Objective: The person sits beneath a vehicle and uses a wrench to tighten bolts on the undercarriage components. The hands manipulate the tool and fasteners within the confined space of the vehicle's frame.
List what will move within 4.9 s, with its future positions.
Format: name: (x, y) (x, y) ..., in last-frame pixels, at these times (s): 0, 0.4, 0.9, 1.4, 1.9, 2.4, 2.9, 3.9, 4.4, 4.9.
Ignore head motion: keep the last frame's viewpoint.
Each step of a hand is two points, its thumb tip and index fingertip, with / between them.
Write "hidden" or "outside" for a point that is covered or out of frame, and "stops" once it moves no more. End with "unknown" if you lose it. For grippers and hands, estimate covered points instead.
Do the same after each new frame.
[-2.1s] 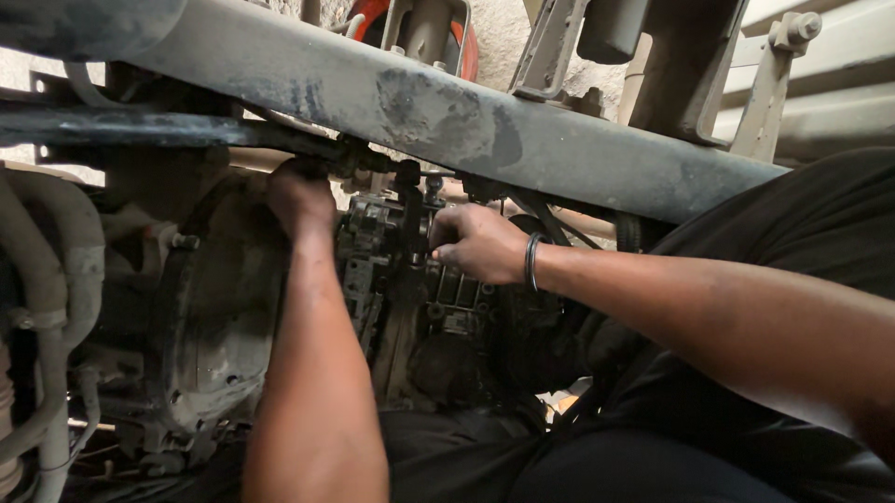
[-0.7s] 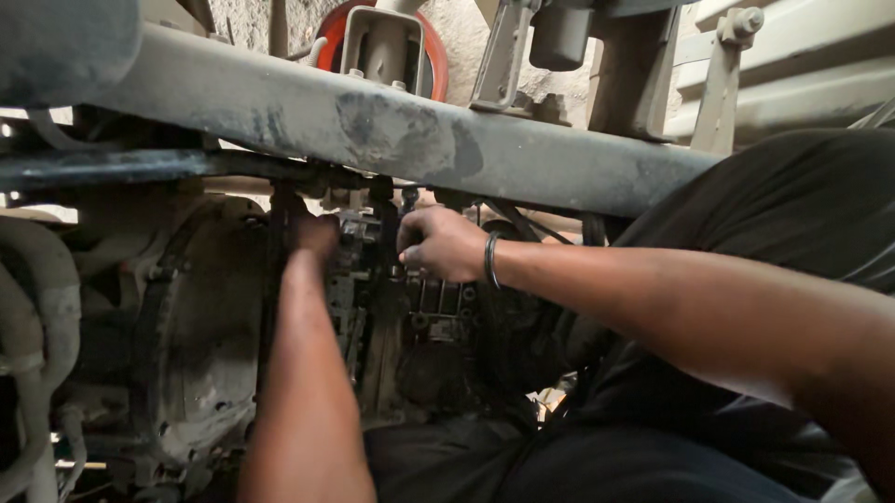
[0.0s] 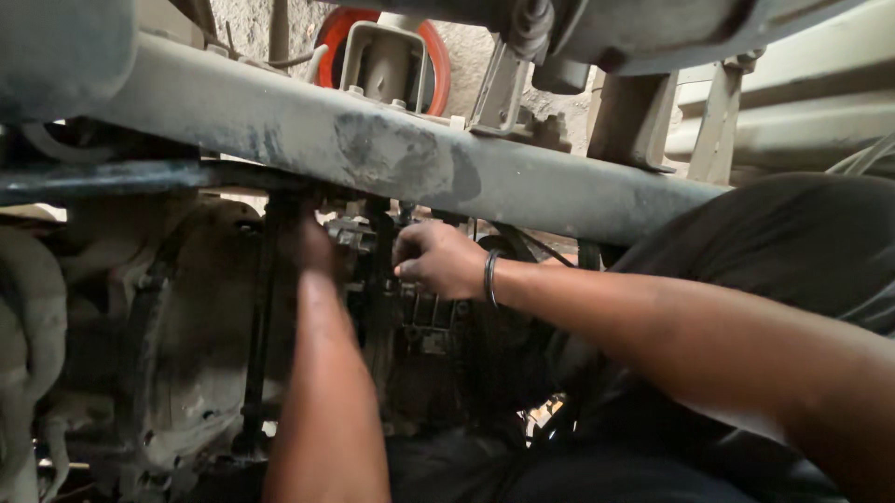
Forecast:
left hand: (304, 196)/(315, 188) (274, 162)/(284, 165) (281, 178)/(289, 171) (305, 207)/(294, 191) (323, 225)/(300, 199) (322, 228)/(293, 194) (312, 251)/(306, 228) (314, 250)/(314, 244) (318, 243)/(315, 231) (315, 235)/(305, 217)
right hand: (397, 273)/(401, 270) (400, 274)/(403, 269) (400, 272)/(401, 262) (401, 266)/(404, 261) (406, 274)/(408, 267) (373, 238)/(381, 247) (331, 217)/(334, 214) (327, 214)/(332, 210) (328, 206)/(326, 209) (333, 207)/(330, 210)

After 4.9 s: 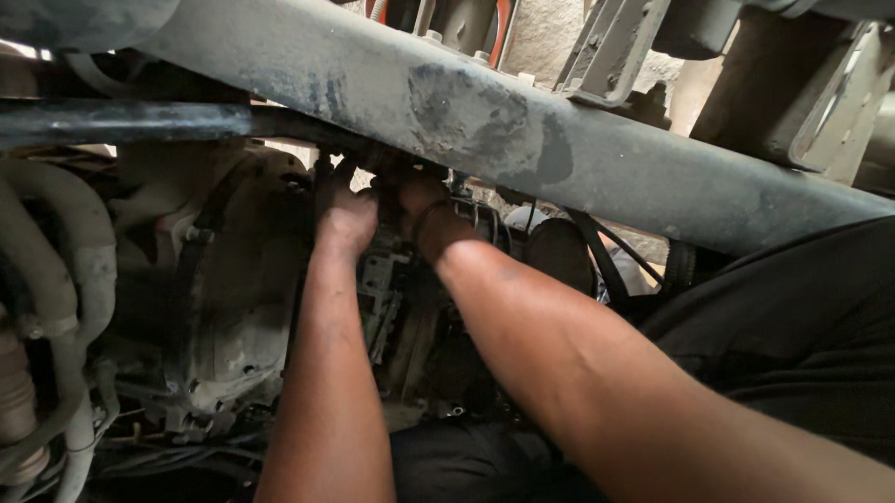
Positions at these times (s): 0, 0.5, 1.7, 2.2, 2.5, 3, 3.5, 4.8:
left hand: (366, 195)/(357, 172) (370, 203)/(366, 191) (363, 204)/(360, 183) (369, 194)/(361, 165) (374, 188)/(354, 159) (369, 188)/(353, 157) (370, 196)/(353, 171) (372, 186)/(358, 157)
right hand: (391, 167)/(387, 169) (384, 167)/(381, 170) (388, 201)/(386, 186) (388, 195)/(390, 182) (387, 204)/(385, 181) (379, 196)/(383, 181) (382, 169)/(373, 175) (380, 164)/(375, 169)

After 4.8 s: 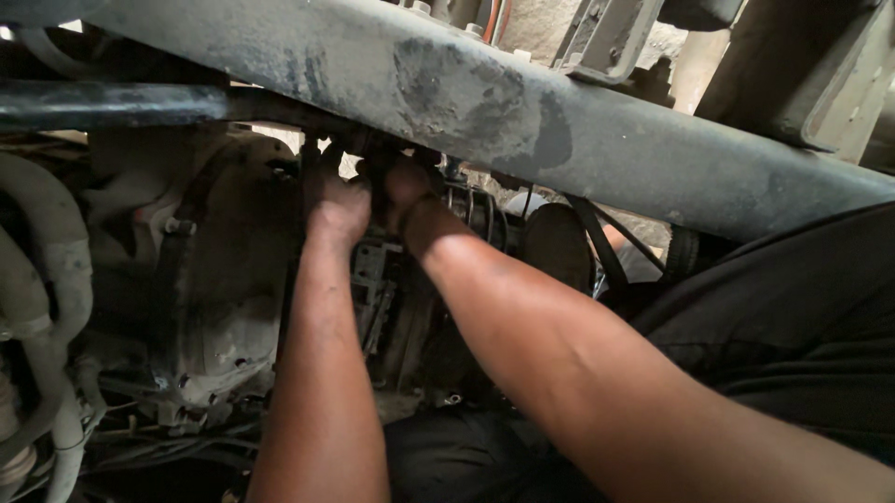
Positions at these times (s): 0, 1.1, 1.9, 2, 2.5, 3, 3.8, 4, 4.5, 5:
long offset ring wrench: hidden hidden hidden hidden (352, 275) (377, 264) (387, 230) stops
open-ended steel spanner: hidden hidden hidden hidden (349, 285) (347, 258) (317, 185) (320, 180) stops
left hand: (361, 175)/(346, 146) (361, 176)/(333, 144) (381, 324)/(379, 325) (385, 330)/(384, 332) (370, 301)/(363, 295) (373, 268)/(367, 268) (332, 193)/(316, 172) (335, 185)/(318, 164) (344, 185)/(325, 167) (338, 190)/(329, 161)
right hand: (369, 153)/(364, 158) (372, 195)/(372, 181) (454, 286)/(463, 279) (467, 288)/(471, 276) (413, 317)/(427, 304) (383, 288)/(390, 278) (400, 259)/(407, 255) (398, 259)/(404, 258) (396, 259)/(403, 259) (391, 262)/(392, 241)

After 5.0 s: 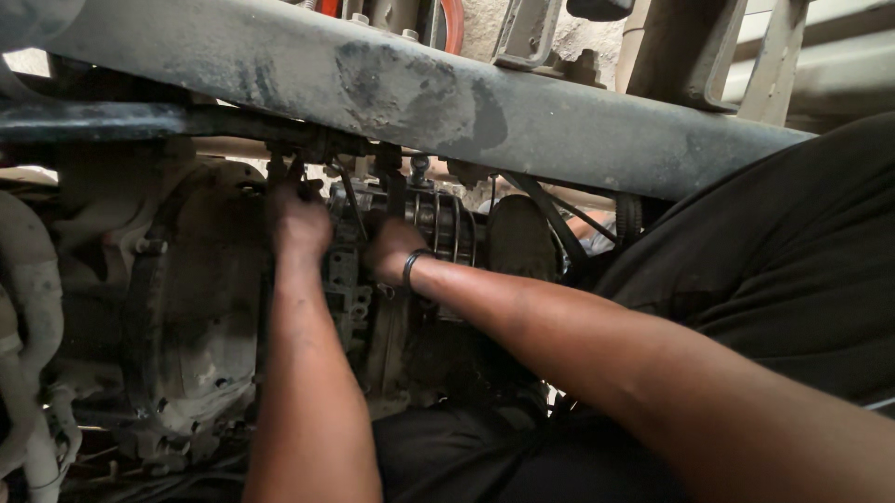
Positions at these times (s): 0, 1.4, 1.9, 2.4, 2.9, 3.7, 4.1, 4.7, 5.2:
open-ended steel spanner: (298, 184) (276, 206) (310, 251) (297, 213) (305, 194) (293, 189) (299, 180) stops
left hand: (313, 192)/(301, 167) (278, 213)/(259, 203) (291, 260)/(289, 252) (307, 218)/(290, 212) (331, 222)/(316, 214) (306, 217)/(295, 171) (314, 194)/(296, 170) (314, 193)/(297, 176) (307, 186)/(299, 145)
right hand: (369, 253)/(368, 235) (368, 247)/(365, 228) (359, 245)/(360, 228) (364, 244)/(362, 225) (372, 247)/(376, 238) (387, 194)/(385, 182) (360, 225)/(364, 218) (347, 226)/(351, 216) (358, 204)/(364, 198)

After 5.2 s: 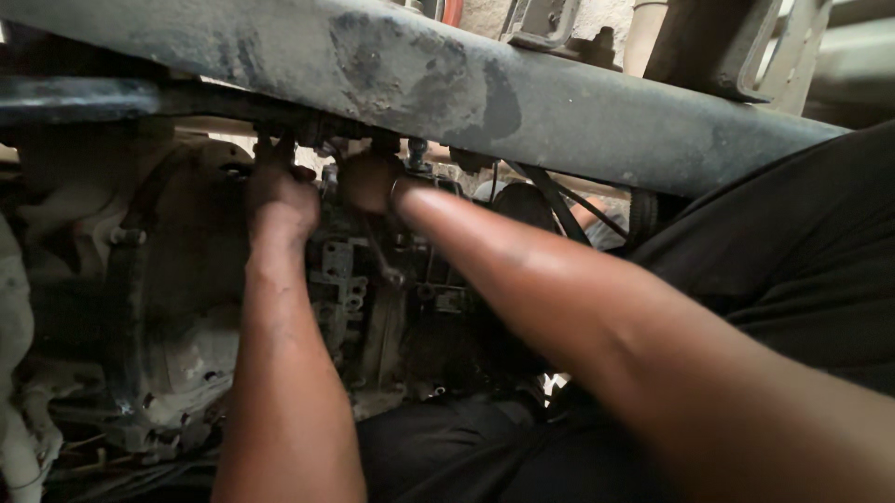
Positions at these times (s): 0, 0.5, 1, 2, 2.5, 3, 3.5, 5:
long offset ring wrench: (366, 221) (358, 223) (349, 226) (347, 230) (379, 194) (369, 207) (353, 226) (344, 223)
left hand: (298, 174)/(289, 129) (296, 185)/(283, 153) (302, 179)/(289, 157) (302, 176)/(285, 141) (300, 174)/(287, 141) (299, 185)/(288, 149) (303, 178)/(298, 149) (300, 178)/(283, 138)
right hand: (353, 193)/(360, 186) (387, 166)/(384, 158) (337, 203)/(341, 187) (335, 195)/(339, 179) (370, 194)/(372, 183) (352, 186)/(354, 171) (336, 199)/(345, 187) (350, 201)/(347, 196)

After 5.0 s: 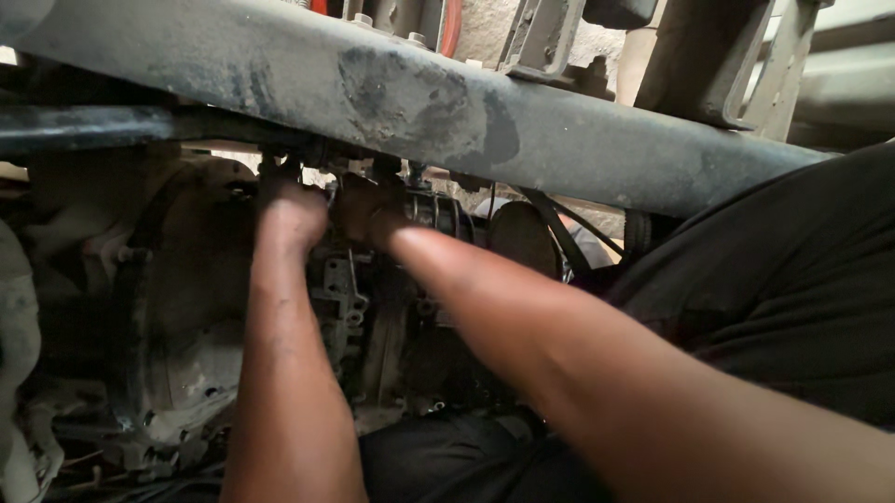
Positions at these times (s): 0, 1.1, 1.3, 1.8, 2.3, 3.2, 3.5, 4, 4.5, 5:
long offset ring wrench: (347, 239) (378, 240) (359, 238) (368, 237) (362, 241) (341, 239) (345, 241) (390, 213) (369, 236) (350, 237)
left hand: (305, 196)/(289, 157) (302, 189)/(291, 162) (305, 189)/(295, 167) (303, 196)/(296, 185) (303, 198)/(293, 177) (301, 193)/(288, 152) stops
right hand: (353, 217)/(350, 212) (365, 216)/(367, 213) (352, 220)/(355, 212) (356, 212)/(350, 205) (351, 211)/(355, 205) (340, 221)/(346, 208) (332, 223)/(342, 213) (353, 186)/(359, 179) (361, 216)/(363, 207) (336, 216)/(346, 202)

